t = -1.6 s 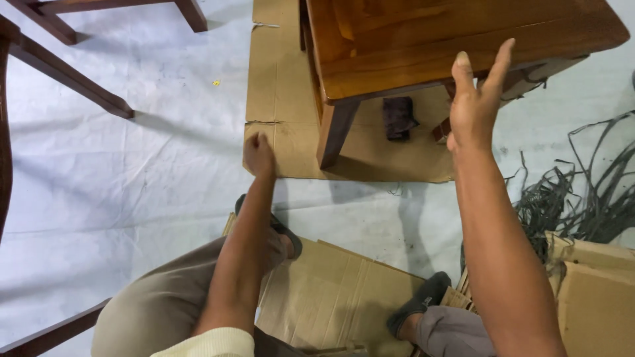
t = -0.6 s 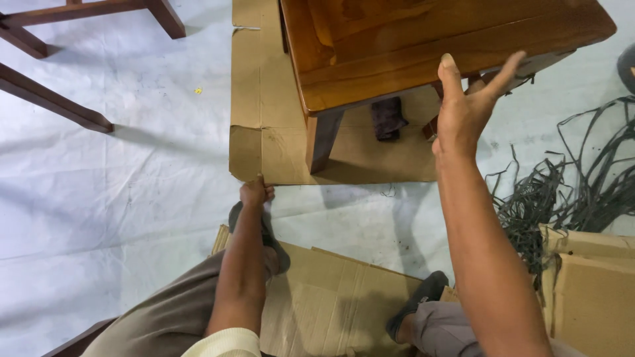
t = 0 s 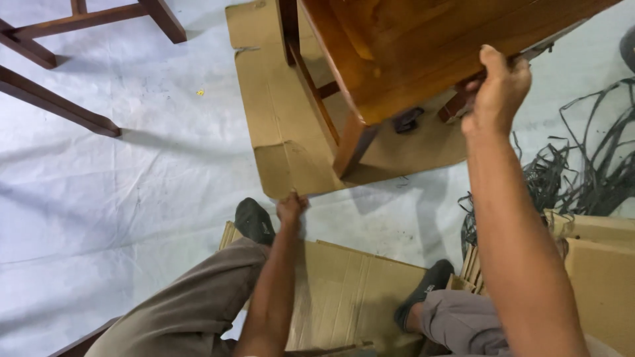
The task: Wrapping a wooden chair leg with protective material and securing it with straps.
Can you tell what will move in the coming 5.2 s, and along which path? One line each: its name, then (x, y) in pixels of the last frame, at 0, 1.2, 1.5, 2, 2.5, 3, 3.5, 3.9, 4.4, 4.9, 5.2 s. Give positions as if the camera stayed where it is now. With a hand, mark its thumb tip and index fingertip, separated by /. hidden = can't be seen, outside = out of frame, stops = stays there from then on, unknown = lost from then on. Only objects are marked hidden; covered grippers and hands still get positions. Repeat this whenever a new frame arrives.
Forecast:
glossy wooden chair: (417, 50) (429, 70) stops
large flattened cardboard sheet: (332, 107) (352, 124) stops
plain folded cardboard strip: hidden (494, 282) (493, 276) (494, 275) (557, 284) (619, 299) (549, 251) (453, 192) (397, 165) (394, 169) (392, 168)
left hand: (294, 190)/(300, 196) (410, 243)/(404, 247) (421, 255)/(416, 256) (418, 254)/(416, 254) (420, 248)/(416, 249) (442, 252)/(439, 250) (502, 252)/(508, 239) (428, 206)/(436, 197) (392, 171)/(389, 155) (393, 178)/(384, 154) (379, 194)/(368, 176)
right hand: (488, 50)/(497, 48) (460, 232)/(455, 231) (487, 262)/(486, 265) (494, 272)/(491, 276) (554, 296)/(547, 301) outside/(631, 310) (578, 254)/(571, 238) (469, 202)/(462, 196) (424, 166)/(418, 165) (410, 186)/(415, 178) (413, 197)/(417, 191)

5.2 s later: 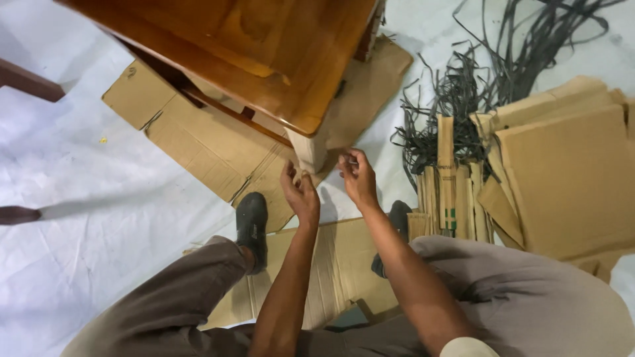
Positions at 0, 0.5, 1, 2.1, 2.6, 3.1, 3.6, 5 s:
tangled bundle of short black straps: (442, 114) (442, 114) (442, 114) (442, 114) (442, 114) (442, 114) (442, 114) (441, 100)
short black strap: hidden hidden hidden (412, 159) (385, 150) (336, 191) (337, 183) (358, 182)
left hand: (307, 173)/(289, 161) (347, 192)/(345, 184) (359, 205)/(357, 199) (359, 207)/(357, 203) (350, 200)/(350, 196) (333, 187)/(335, 189) (309, 177)/(312, 183) (333, 183)/(333, 181)
right hand: (342, 159)/(345, 151) (426, 157)/(432, 149) (435, 167)/(437, 169) (409, 174)/(409, 162) (384, 171)/(380, 157) (344, 202)/(344, 196) (366, 192)/(367, 192) (428, 117)/(454, 105)

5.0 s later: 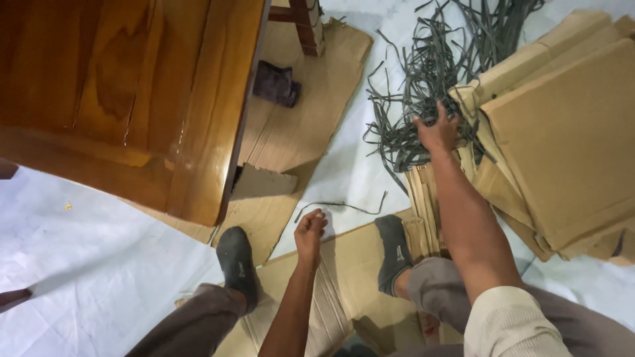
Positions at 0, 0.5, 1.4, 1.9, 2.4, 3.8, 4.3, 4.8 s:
plain folded cardboard strip: (263, 182) (263, 182) (263, 182) (263, 182) (263, 182) (264, 182) (255, 187) (250, 188)
tangled bundle of short black straps: (422, 104) (411, 109) (385, 135) stops
short black strap: hidden hidden hidden (386, 121) (418, 95) (342, 173) (288, 156) (258, 201)
left hand: (319, 216)/(320, 212) (318, 209)/(320, 205) (320, 217)/(321, 210) (335, 246)/(328, 229) (337, 239)/(330, 226) (263, 218)/(270, 205) (267, 195)/(213, 171) (268, 185)/(227, 163)
right hand: (413, 119)/(440, 100) (394, 133)/(413, 117) (400, 153)/(408, 146) (379, 127)/(383, 117) (414, 93)/(418, 85) (347, 176)/(346, 175) (294, 162)/(295, 160) (242, 218)/(248, 189)

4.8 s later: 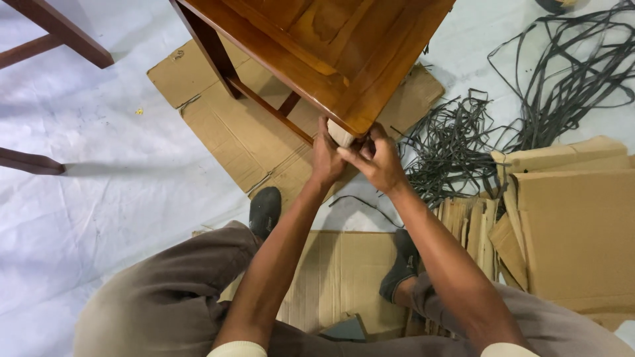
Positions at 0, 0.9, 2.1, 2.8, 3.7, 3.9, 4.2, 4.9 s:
short black strap: (361, 142) (336, 132) (345, 145) (345, 148) (345, 143) (346, 143) (348, 143) (345, 150)
left hand: (362, 139)/(334, 111) (317, 125)/(318, 118) (340, 146)/(341, 150) (341, 152)/(342, 153) (336, 144)/(340, 148) (331, 141)/(339, 144) (342, 150)/(342, 149) (342, 156)/(339, 152)
right hand: (344, 149)/(355, 131) (337, 140)/(350, 130) (350, 158)/(350, 158) (352, 159)/(352, 154) (354, 151)/(355, 146) (353, 151)/(356, 147) (354, 150)/(358, 146) (357, 158)/(353, 150)

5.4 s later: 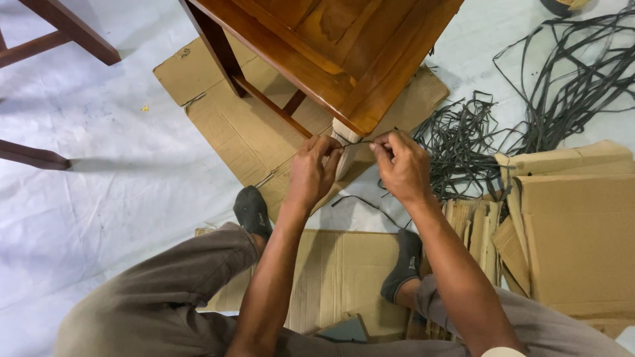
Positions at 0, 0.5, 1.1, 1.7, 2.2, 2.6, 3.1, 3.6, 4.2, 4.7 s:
right hand: (372, 144)/(379, 143) (370, 153)/(368, 145) (372, 150)/(369, 144) (365, 154)/(360, 148) (354, 155)/(351, 146) (356, 152)/(354, 144) (355, 155)/(353, 147) (354, 150)/(357, 147) (353, 155)/(353, 146) (352, 152)/(351, 148)

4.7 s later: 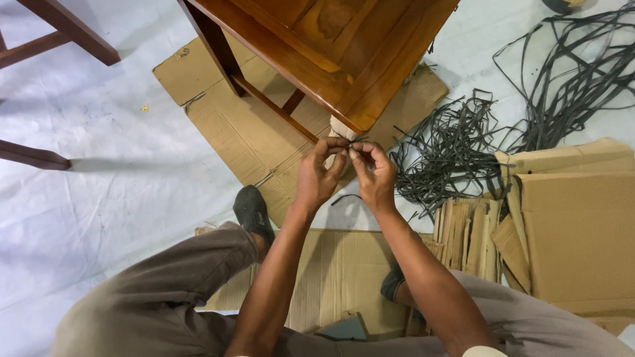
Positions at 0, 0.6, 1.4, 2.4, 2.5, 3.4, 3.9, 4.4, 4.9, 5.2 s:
short black strap: hidden hidden hidden hidden hidden (388, 186) (391, 183) (374, 188) (360, 200) (357, 192)
left hand: (344, 151)/(342, 143) (344, 150)/(344, 143) (341, 144)/(340, 139) (350, 152)/(352, 153) (350, 151)/(352, 152) (362, 192)/(355, 195) (367, 214)/(362, 215) (363, 202)/(361, 199) (358, 193)/(354, 201) (355, 193)/(354, 198)
right hand: (353, 153)/(353, 148) (354, 156)/(352, 148) (359, 158)/(363, 159) (352, 165)/(357, 166) (351, 167)/(355, 166) (389, 191)/(392, 186) (394, 191)/(394, 183) (381, 193)/(371, 190) (373, 204)/(367, 202) (364, 201)/(364, 206)

